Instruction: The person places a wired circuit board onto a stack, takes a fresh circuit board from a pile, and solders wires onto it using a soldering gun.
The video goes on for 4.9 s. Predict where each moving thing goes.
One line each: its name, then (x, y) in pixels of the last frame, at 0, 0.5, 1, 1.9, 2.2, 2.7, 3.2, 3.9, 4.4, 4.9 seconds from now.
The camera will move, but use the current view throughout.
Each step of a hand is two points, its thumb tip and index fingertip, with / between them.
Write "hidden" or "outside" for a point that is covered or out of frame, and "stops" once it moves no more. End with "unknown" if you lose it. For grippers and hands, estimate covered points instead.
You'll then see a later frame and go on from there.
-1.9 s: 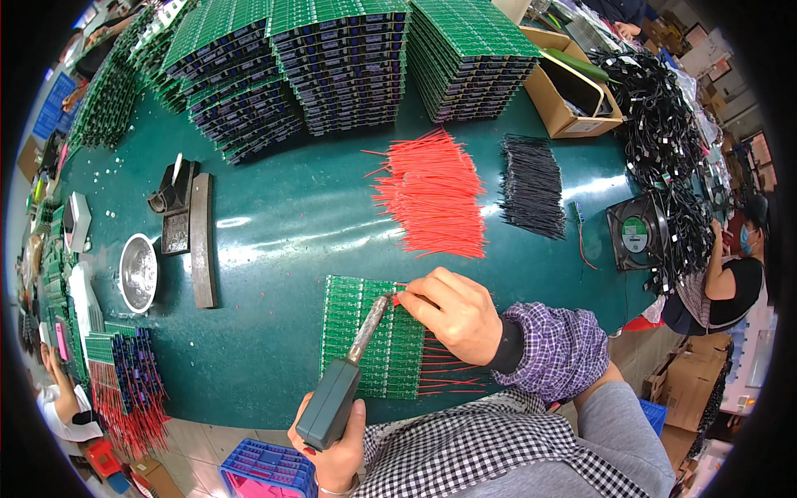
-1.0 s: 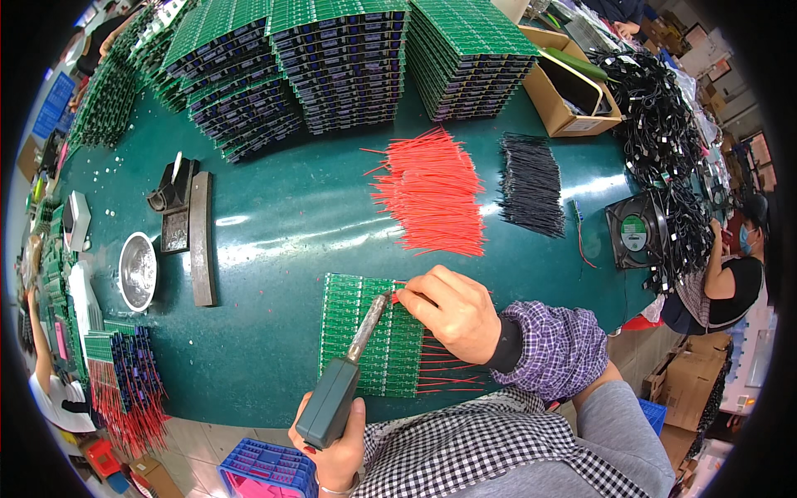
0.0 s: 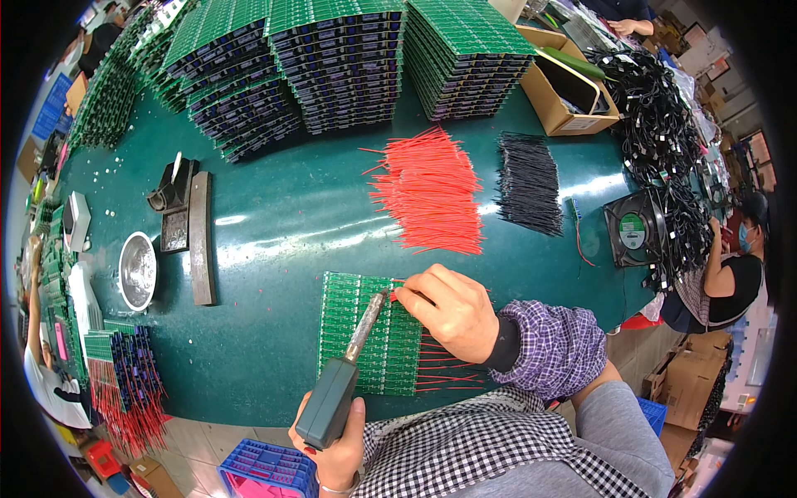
small bunch of red wires: (394, 296) (394, 296) (394, 295) (394, 306) (396, 298) (396, 295) (403, 290) (407, 287) (406, 284) (401, 290)
left hand: (357, 402)/(338, 395) (356, 403)/(337, 395) (354, 407)/(327, 395) (355, 411)/(329, 397) (354, 405)/(333, 397) (352, 403)/(332, 395) (351, 403)/(330, 396) (366, 398)/(326, 386) (362, 400)/(320, 387) (355, 405)/(327, 395)
right hand: (417, 309)/(407, 292) (417, 309)/(405, 293) (417, 309)/(406, 293) (417, 317)/(408, 302) (420, 309)/(410, 293) (418, 308)/(409, 292) (425, 300)/(415, 287) (410, 299)/(415, 288) stops

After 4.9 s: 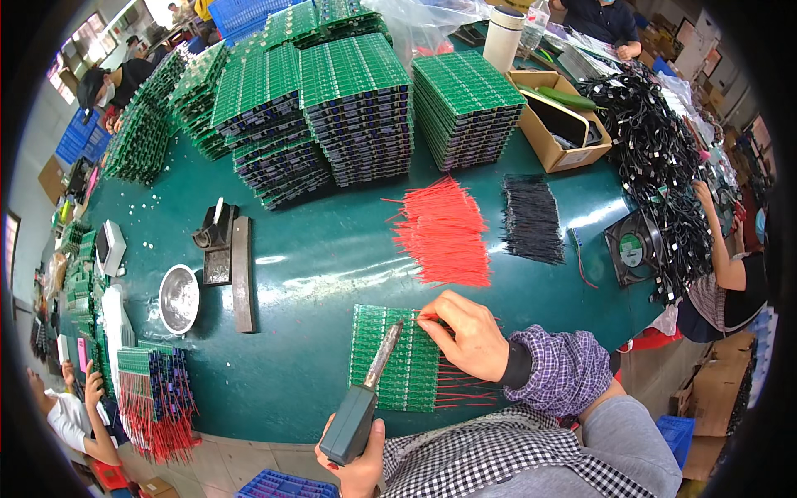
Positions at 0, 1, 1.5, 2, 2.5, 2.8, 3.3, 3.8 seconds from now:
dark green soldering gun: (355, 408) (243, 409) (169, 373) (337, 413) (355, 404) (358, 400) (350, 407) (358, 401)
left hand: (380, 422)/(355, 413) (273, 419)/(246, 417) (208, 385)/(188, 375) (360, 430)/(335, 412) (375, 418)/(358, 410) (375, 415)/(360, 406) (371, 420)/(352, 413) (376, 414)/(359, 408)

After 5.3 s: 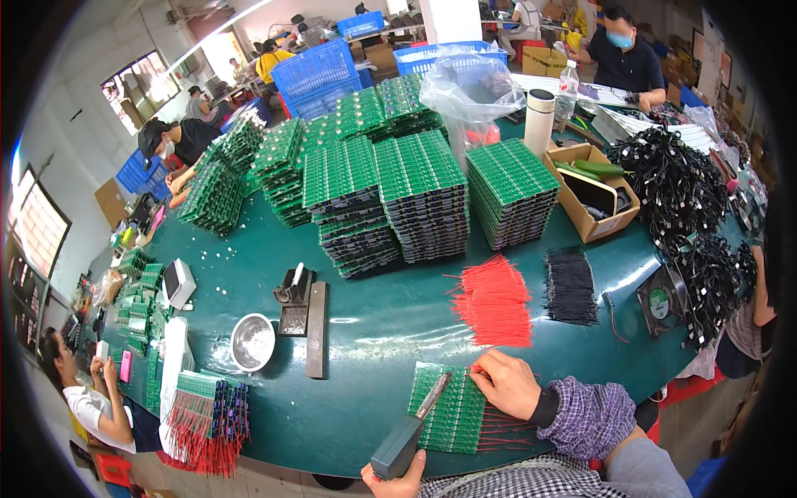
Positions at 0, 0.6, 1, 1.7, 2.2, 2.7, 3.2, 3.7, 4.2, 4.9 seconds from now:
dark green soldering gun: (405, 435) (398, 434) (392, 432) (373, 444) (394, 457) (407, 456) (409, 455) (401, 463) (401, 457) (384, 430)
small bunch of red wires: (474, 371) (475, 352) (471, 360) (463, 375) (466, 386) stops
left hand: (427, 452)/(403, 444) (420, 452)/(397, 445) (414, 449)/(390, 443) (402, 464)/(376, 442) (412, 471)/(392, 456) (420, 468)/(403, 457) (420, 467)/(404, 457) (418, 471)/(401, 459) (415, 467)/(396, 455) (414, 455)/(396, 439)
right hand: (474, 377)/(480, 371) (492, 364)/(478, 349) (474, 359)/(478, 354) (478, 377)/(468, 372) (484, 391)/(474, 381) stops

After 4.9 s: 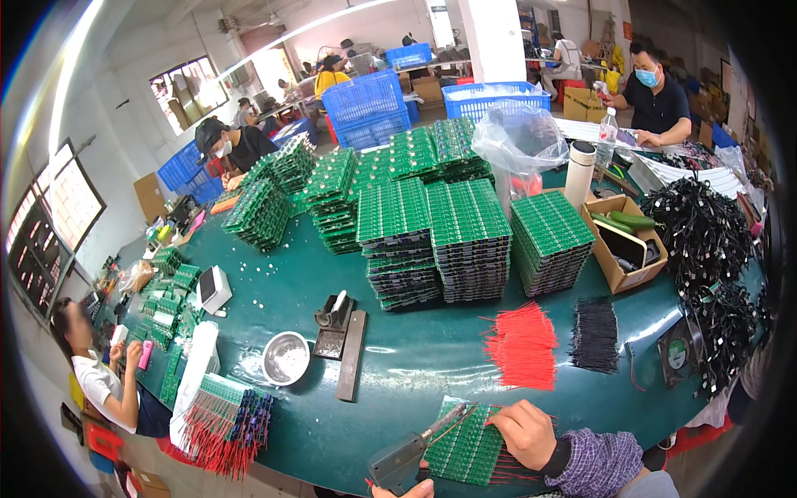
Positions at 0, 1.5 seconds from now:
dark green soldering gun: (406, 456) (379, 462)
left hand: (431, 482)/(415, 465) (407, 487)/(385, 462)
right hand: (503, 428)/(496, 421) (491, 400)/(495, 396)

